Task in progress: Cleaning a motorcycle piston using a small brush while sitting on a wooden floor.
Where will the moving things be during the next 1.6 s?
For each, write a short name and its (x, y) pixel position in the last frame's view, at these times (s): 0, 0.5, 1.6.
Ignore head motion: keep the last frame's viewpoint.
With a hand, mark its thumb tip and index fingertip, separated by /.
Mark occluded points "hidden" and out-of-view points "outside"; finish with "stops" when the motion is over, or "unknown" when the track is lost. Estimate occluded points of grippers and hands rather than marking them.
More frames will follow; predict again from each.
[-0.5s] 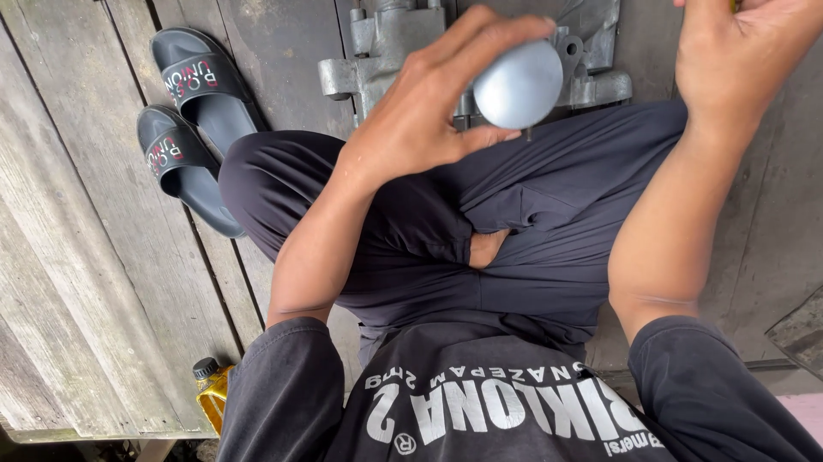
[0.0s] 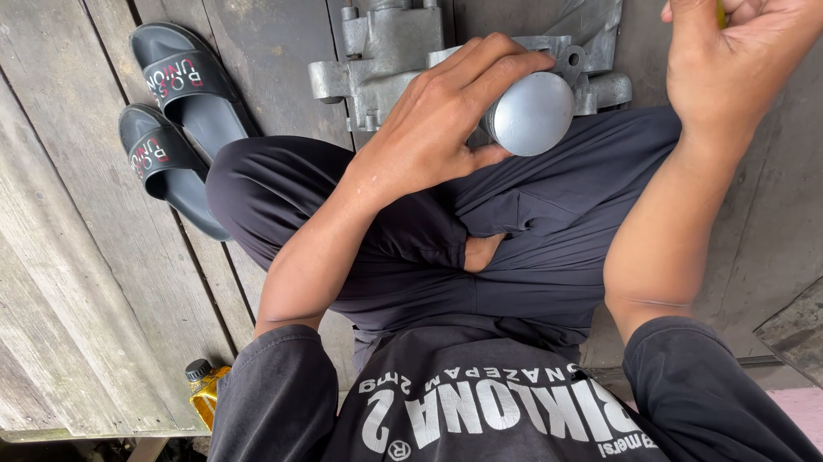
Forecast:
silver motorcycle piston: (530, 114) (534, 98) (516, 115)
small yellow-handled brush: (721, 15) (652, 86) (664, 37)
left hand: (504, 152)/(545, 60) (521, 158)/(540, 42) (512, 169)/(536, 70)
right hand: outside (607, 83)/(625, 58) (583, 77)/(593, 75)

